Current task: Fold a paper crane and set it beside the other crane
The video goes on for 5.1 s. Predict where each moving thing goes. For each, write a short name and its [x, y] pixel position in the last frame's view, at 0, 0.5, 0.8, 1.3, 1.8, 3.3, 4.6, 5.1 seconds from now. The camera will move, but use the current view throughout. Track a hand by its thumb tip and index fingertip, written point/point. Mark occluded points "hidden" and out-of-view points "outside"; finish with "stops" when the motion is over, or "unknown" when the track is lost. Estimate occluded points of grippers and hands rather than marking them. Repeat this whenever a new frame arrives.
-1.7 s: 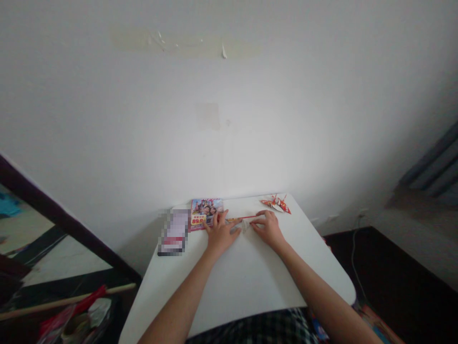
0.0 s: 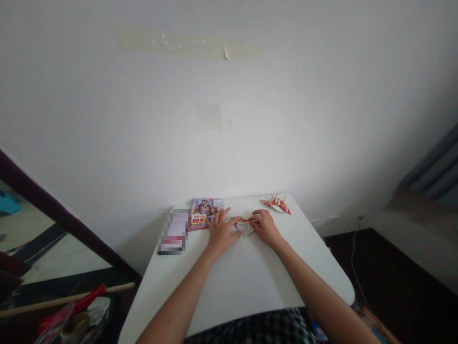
folded printed flyer paper: [245, 226] [247, 218] [247, 214] [244, 217] [245, 222] [245, 223] [244, 227] [243, 227]
right hand: [251, 222]/[248, 220] [255, 217]/[255, 219] [256, 215]/[257, 218] [252, 218]/[250, 216] [252, 219]/[251, 211] [254, 222]/[248, 210] [250, 230]/[243, 224] [247, 231]/[244, 225]

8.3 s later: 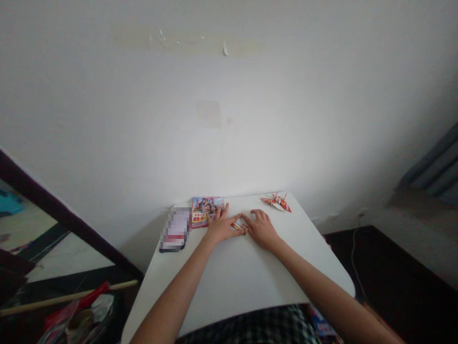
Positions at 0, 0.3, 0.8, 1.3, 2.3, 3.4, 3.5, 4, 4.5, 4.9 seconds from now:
right hand: [247, 227]/[243, 215] [248, 227]/[243, 216] [248, 225]/[243, 215] [252, 226]/[247, 217] [258, 231]/[253, 224] [248, 225]/[244, 216] stops

